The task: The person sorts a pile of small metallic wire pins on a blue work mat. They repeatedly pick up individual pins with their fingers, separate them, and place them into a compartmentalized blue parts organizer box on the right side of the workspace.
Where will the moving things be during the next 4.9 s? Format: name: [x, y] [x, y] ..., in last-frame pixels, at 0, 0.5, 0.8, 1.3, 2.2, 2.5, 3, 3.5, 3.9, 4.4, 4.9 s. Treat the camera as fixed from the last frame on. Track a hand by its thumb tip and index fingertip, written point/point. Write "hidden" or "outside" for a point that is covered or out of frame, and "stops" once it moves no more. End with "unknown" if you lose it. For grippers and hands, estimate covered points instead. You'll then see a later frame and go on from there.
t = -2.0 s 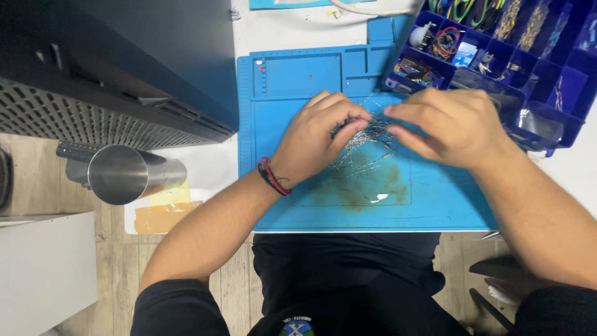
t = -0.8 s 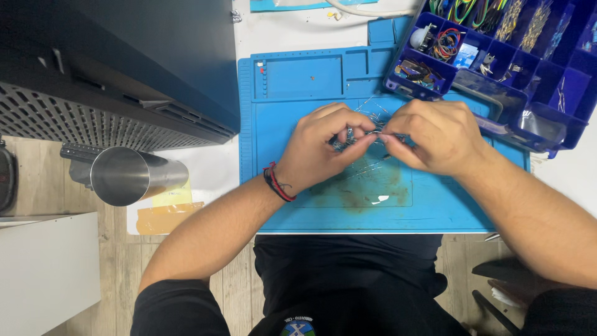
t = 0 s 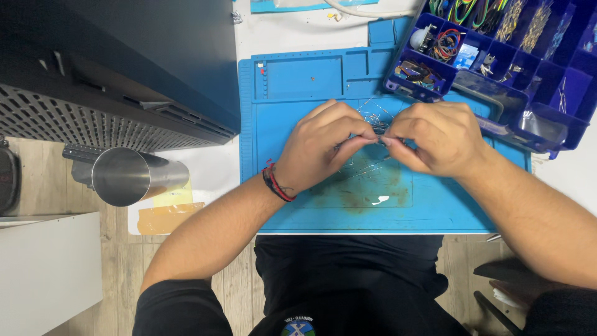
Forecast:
left hand: [373, 138]/[375, 135] [377, 142]/[386, 135] [374, 142]/[382, 140] [378, 143]/[381, 131] [377, 145]/[376, 140] [377, 145]/[373, 144] [379, 149]/[386, 145] [376, 140]/[382, 135] [374, 136]/[376, 133] stops

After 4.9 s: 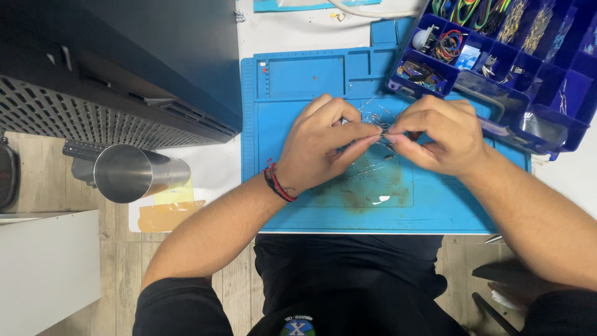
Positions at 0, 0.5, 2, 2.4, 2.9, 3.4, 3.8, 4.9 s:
pile of metallic wire pins: [368, 146] [368, 146] [368, 146] [368, 146] [368, 146] [368, 146] [368, 146] [353, 141]
left hand: [373, 136]/[379, 133] [373, 135]/[380, 132] [374, 136]/[379, 128] [376, 137]/[381, 125] [377, 136]/[382, 123] [345, 131]/[379, 120] [362, 138]/[366, 99] [325, 133]/[325, 126]
right hand: [385, 132]/[391, 132] [389, 127]/[391, 127] [379, 140]/[383, 110] [376, 143]/[383, 100] [567, 30]/outside outside [438, 127]/[445, 122] [381, 170]/[368, 122]

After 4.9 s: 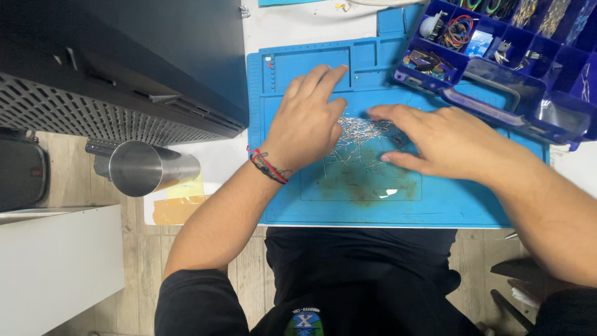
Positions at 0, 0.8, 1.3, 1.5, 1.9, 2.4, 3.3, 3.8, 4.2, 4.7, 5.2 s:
pile of metallic wire pins: [359, 133] [352, 134] [364, 133] [364, 136] [369, 136] stops
thin metallic wire pin: hidden hidden hidden hidden hidden [368, 122] [373, 122] [373, 121] [380, 118] [385, 123] [386, 126]
left hand: [331, 125]/[331, 118] [334, 168]/[355, 107] [341, 139]/[357, 126] [348, 147]/[358, 144] [352, 154]/[359, 140] [355, 131]/[352, 134] [363, 125]/[359, 130] [366, 123]/[362, 129] [368, 131]/[372, 110] [379, 129]/[382, 118] [377, 129]/[383, 125]
right hand: [388, 161]/[374, 113] [382, 171]/[388, 130] [391, 137]/[387, 120] [387, 159]/[381, 141] [392, 154]/[389, 133] [385, 159]/[380, 122] [381, 127]/[380, 119] [381, 120]/[382, 120] [392, 112]/[392, 112] [387, 119]/[390, 119] [386, 123]/[392, 124]

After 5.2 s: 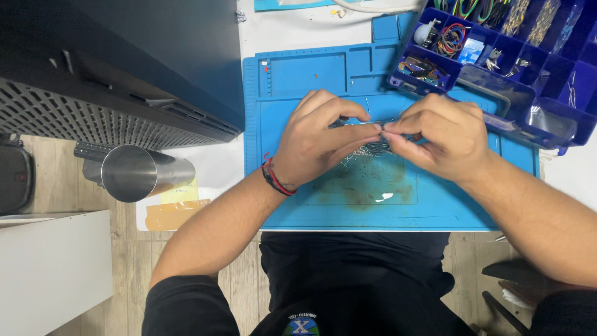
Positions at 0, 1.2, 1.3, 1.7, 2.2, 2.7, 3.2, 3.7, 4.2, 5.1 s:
pile of metallic wire pins: [368, 148] [368, 148] [368, 148] [368, 148] [368, 148] [368, 148] [368, 148] [368, 148] [368, 148] [380, 137]
thin metallic wire pin: [382, 131] [383, 134] [382, 133] [382, 138] [378, 136] [378, 136] [405, 119] hidden hidden hidden
left hand: [374, 134]/[380, 130] [376, 136]/[380, 136] [375, 137]/[380, 136] [376, 136]/[382, 136] [377, 139]/[382, 135] [375, 135]/[381, 133] [376, 132]/[379, 110] [365, 121]/[366, 111] [367, 123]/[368, 115] [379, 167]/[393, 144]
right hand: [383, 128]/[389, 129] [384, 131]/[386, 129] [384, 130]/[387, 129] [383, 135]/[390, 139] [382, 129]/[384, 133] [381, 133]/[383, 134] [417, 114]/[410, 115] outside outside [418, 141]/[415, 139]

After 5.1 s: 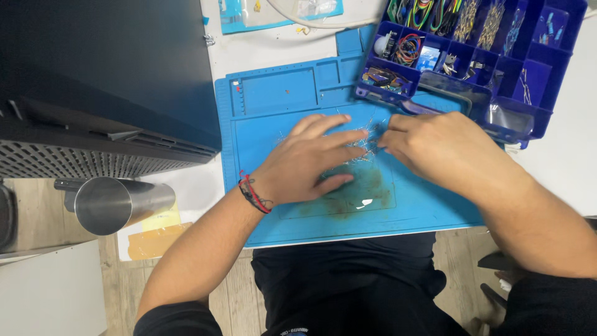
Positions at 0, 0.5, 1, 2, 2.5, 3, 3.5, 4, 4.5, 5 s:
pile of metallic wire pins: [353, 147] [352, 143] [328, 141] [344, 142] [345, 139] [346, 141] [346, 141] [346, 141] [341, 137] [322, 140]
left hand: [353, 177]/[364, 153] [348, 171]/[347, 147] [356, 196]/[364, 157] [353, 187]/[355, 154] [346, 168]/[344, 145] [343, 164]/[343, 142] [343, 164]/[343, 142] [345, 164]/[345, 142] [356, 185]/[361, 148] [376, 202]/[375, 141]
right hand: [389, 147]/[387, 145] [385, 144]/[392, 145] [387, 143]/[387, 141] [382, 138]/[388, 131] [372, 150]/[369, 149] [360, 148]/[369, 147] [366, 156]/[372, 157] [367, 158]/[368, 155] [401, 152]/[386, 139] [412, 148]/[402, 139]

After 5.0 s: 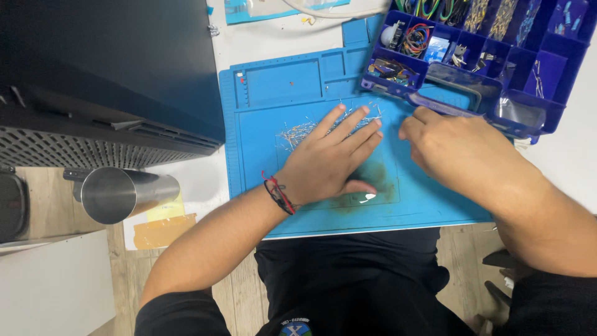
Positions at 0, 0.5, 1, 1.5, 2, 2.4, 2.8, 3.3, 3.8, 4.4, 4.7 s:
pile of metallic wire pins: [326, 133] [348, 130] stops
wire pin with small brown body: hidden hidden [388, 138] [388, 138] [388, 138] hidden hidden hidden [366, 144] [362, 142] [361, 142]
left hand: [380, 197]/[381, 135] [368, 178]/[359, 142] [360, 164]/[352, 139] [359, 163]/[353, 139] [354, 155]/[354, 125] [352, 149]/[348, 122] [352, 149]/[344, 127] [348, 144]/[346, 125] [359, 151]/[359, 134] [356, 144]/[357, 140] [357, 144]/[355, 142]
right hand: [418, 143]/[408, 133] [395, 138]/[385, 129] [402, 128]/[396, 115] outside [431, 118]/[440, 107] [385, 152]/[377, 132] [391, 145]/[389, 134] [390, 148]/[396, 139] [376, 147]/[376, 139] [370, 144]/[370, 140] [370, 143]/[370, 140]

